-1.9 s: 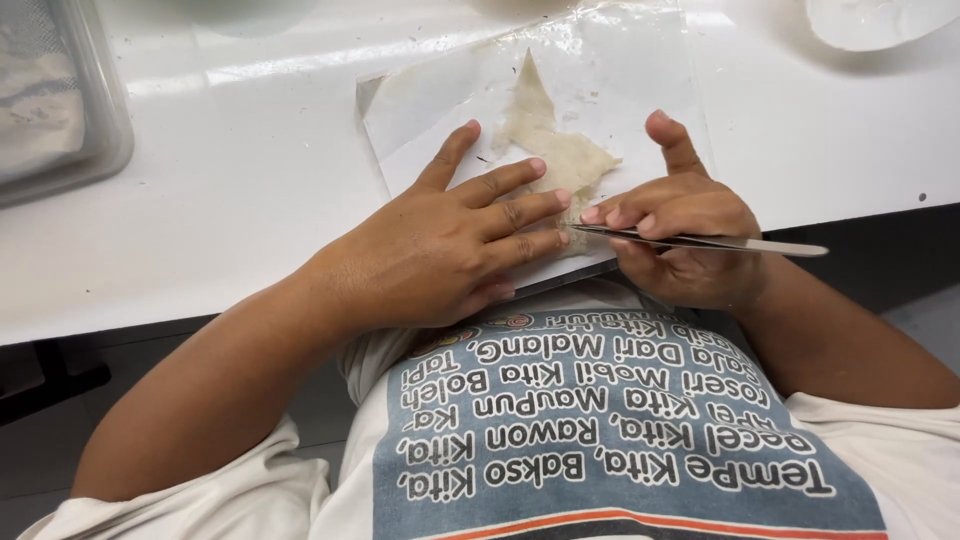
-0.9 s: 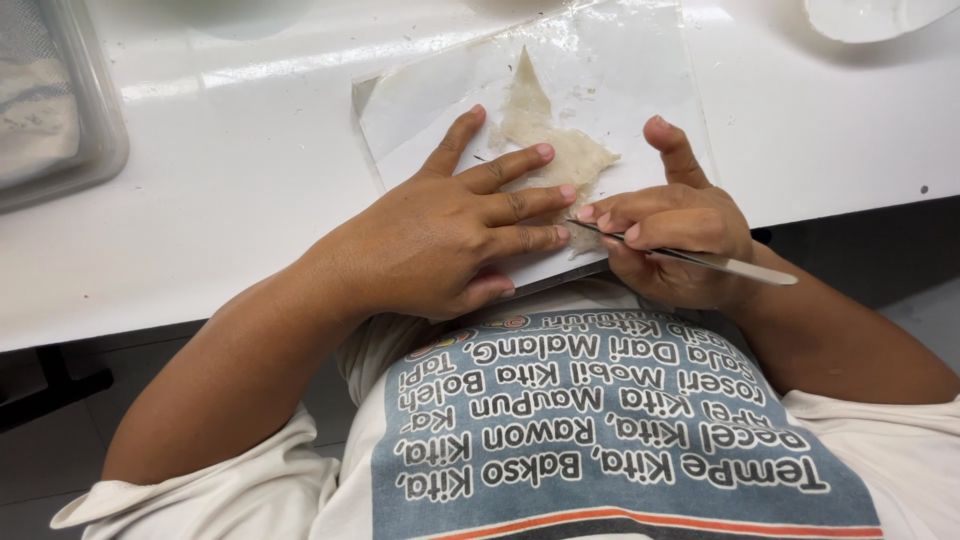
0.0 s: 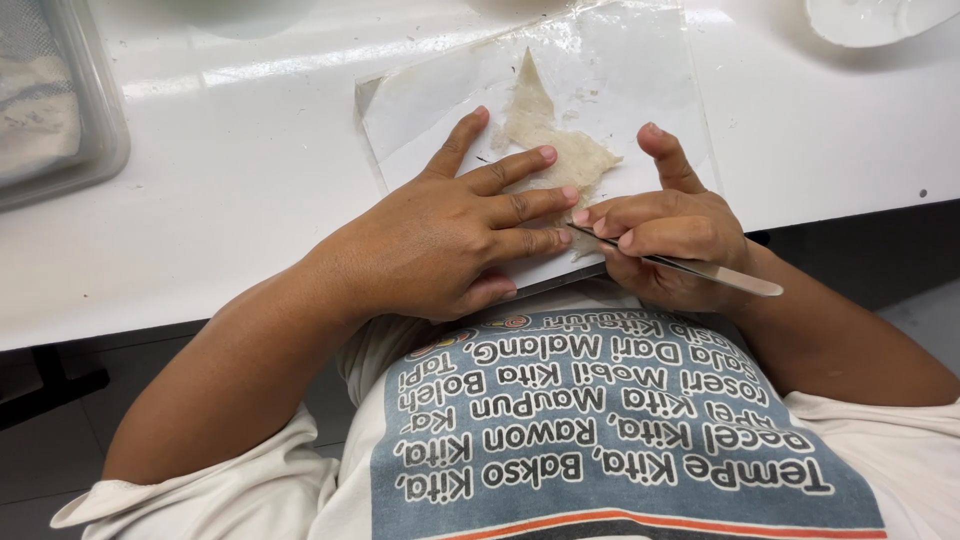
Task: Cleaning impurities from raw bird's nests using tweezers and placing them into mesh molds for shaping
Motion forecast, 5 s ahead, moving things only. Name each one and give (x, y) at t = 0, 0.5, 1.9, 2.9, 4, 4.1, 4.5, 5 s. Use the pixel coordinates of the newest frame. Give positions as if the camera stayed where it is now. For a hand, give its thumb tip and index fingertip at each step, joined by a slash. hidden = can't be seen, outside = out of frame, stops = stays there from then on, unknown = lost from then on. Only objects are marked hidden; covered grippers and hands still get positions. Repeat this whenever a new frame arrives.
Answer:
metal tweezers: (674, 261) (663, 263) (676, 265) (684, 268) (669, 266) (684, 263) (672, 265) (768, 235)
right hand: (609, 245)/(631, 250) (604, 249)/(616, 251) (614, 248)/(636, 253) (618, 248)/(645, 260) (610, 250)/(625, 255) (617, 247)/(637, 255) (606, 249)/(631, 248) (665, 228)/(713, 224)

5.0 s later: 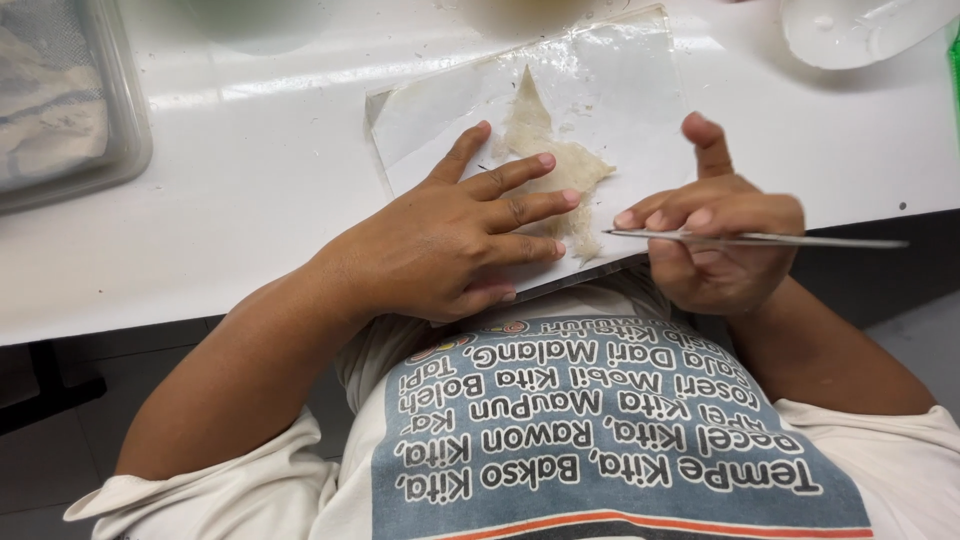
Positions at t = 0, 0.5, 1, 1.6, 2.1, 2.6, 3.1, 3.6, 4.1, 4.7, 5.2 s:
metal tweezers: (754, 239) (706, 236) (698, 238) (685, 261) (691, 253) (674, 264) (701, 259) (716, 234) (714, 238) (741, 213) (770, 158)
cream-colored bird's nest piece: (561, 162) (552, 151) stops
left hand: (516, 285)/(563, 250) (538, 310)/(594, 244) (539, 311)/(589, 246) (536, 309)/(592, 245) (535, 309)/(590, 246) (533, 308)/(592, 246) (532, 312)/(589, 247) (533, 308)/(588, 246) (532, 304)/(589, 242) (533, 307)/(590, 244) (549, 305)/(597, 237)
right hand: (658, 233)/(703, 228) (629, 236)/(655, 233) (628, 233)/(650, 231) (620, 249)/(645, 253) (624, 242)/(648, 245) (615, 244)/(636, 250) (635, 240)/(663, 245) (644, 225)/(674, 227) (643, 231)/(671, 234) (659, 215)/(697, 210) unknown

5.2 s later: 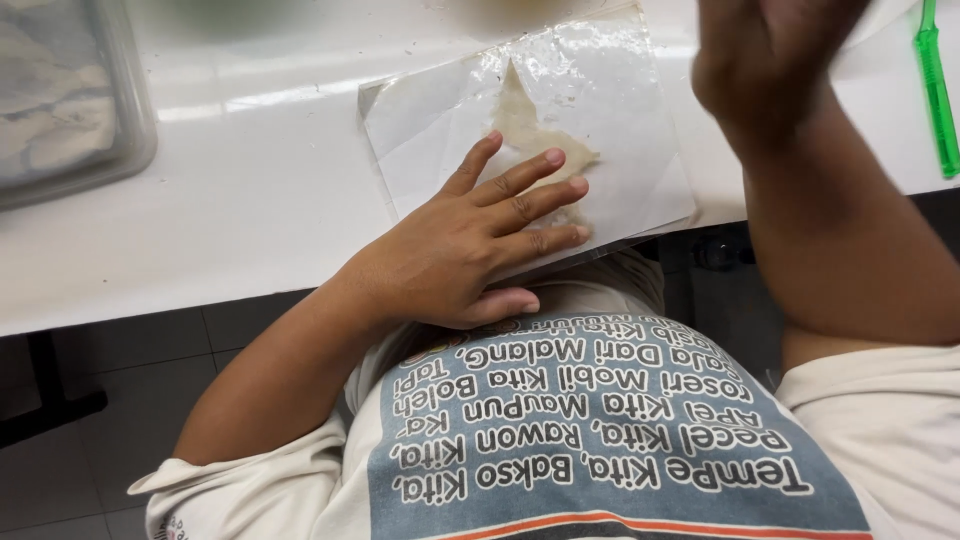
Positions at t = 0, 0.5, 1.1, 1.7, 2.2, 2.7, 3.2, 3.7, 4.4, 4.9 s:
metal tweezers: (737, 148) (774, 53) (640, 141) (639, 145) (674, 110) (724, 61) (634, 190) (641, 194) (629, 204) (636, 205)
cream-colored bird's nest piece: (540, 144) (543, 167) (545, 160) (544, 160) (550, 166) (547, 169) (550, 164) stops
plastic-covered white work sheet: (530, 147) (531, 168) stops
left hand: (541, 296)/(584, 230) (476, 235)/(485, 186) (518, 244)/(527, 171) (517, 244)/(527, 173) (518, 240)/(526, 167) (500, 217)/(503, 199) (516, 277)/(534, 228) stops

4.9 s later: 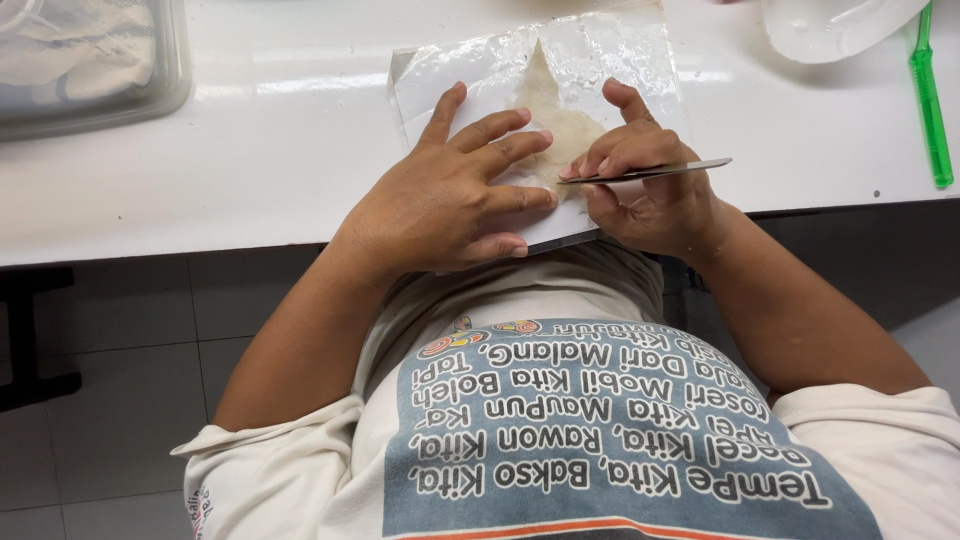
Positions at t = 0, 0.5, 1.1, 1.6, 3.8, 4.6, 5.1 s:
metal tweezers: (643, 172) (641, 171) (638, 173) (637, 177) (710, 2) (668, 140) (680, 148)
left hand: (522, 251)/(546, 200) (522, 251)/(546, 199) (521, 251)/(546, 199) (524, 250)/(546, 198) (529, 211)/(552, 166) (544, 170)/(549, 174) (550, 184)/(566, 191)
right hand: (588, 179)/(607, 173) (589, 178)/(605, 171) (587, 181)/(604, 173) (587, 180)/(605, 176) (739, 27)/(723, 16) (610, 165)/(634, 148) (608, 169)/(641, 154)

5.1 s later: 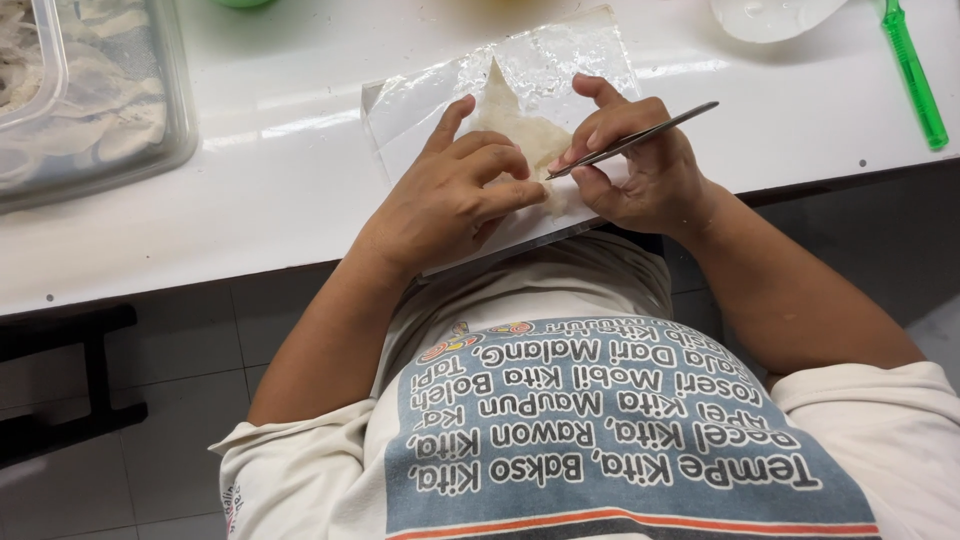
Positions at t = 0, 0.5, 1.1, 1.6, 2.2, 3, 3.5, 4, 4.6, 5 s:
metal tweezers: (631, 141) (604, 155) (602, 166) (612, 166) (597, 169) (606, 169) (612, 167) (600, 171) (596, 174) (610, 170)
left hand: (522, 189)/(537, 193) (515, 191)/(506, 201) (513, 185)/(509, 190) (515, 185)/(507, 195) (522, 190)/(522, 190) stops
right hand: (571, 169)/(593, 152) (559, 175)/(572, 160) (559, 178)/(574, 170) (563, 180)/(578, 171) (557, 182)/(570, 174) (560, 181)/(572, 171) (565, 179)/(577, 171) (559, 182)/(571, 171) (556, 186)/(568, 175) (567, 176)/(578, 169)

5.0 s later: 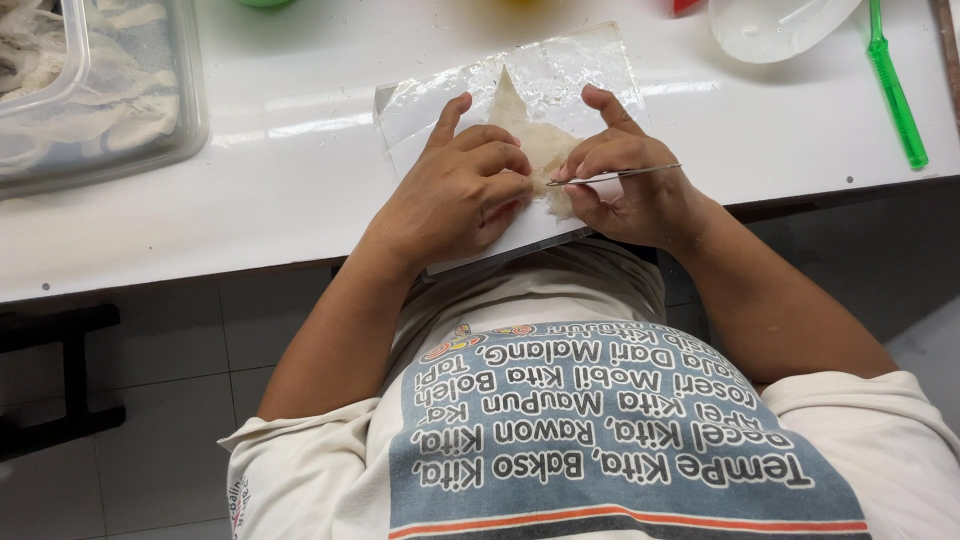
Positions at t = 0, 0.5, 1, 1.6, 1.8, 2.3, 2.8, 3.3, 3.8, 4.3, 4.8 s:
metal tweezers: (614, 175) (633, 163) (619, 161) (622, 157) (619, 157) (623, 161) (618, 160) (615, 164) (619, 166) (707, 91) outside
left hand: (526, 195)/(528, 197) (520, 186)/(526, 183) (522, 186)/(528, 186) (524, 188)/(532, 184) (526, 188)/(531, 183) (529, 193)/(535, 197) (529, 194)/(533, 198) (530, 195)/(534, 196) (530, 195)/(537, 198) (520, 199)/(533, 191) (448, 132)/(465, 98)
right hand: (572, 181)/(583, 173) (581, 171)/(603, 164) (571, 173)/(587, 167) (572, 169)/(586, 162) (571, 169)/(584, 163) (573, 173)/(590, 163) (572, 172)/(585, 164) (569, 174)/(584, 166) (572, 176)/(588, 169) (618, 101)/(663, 79) outside

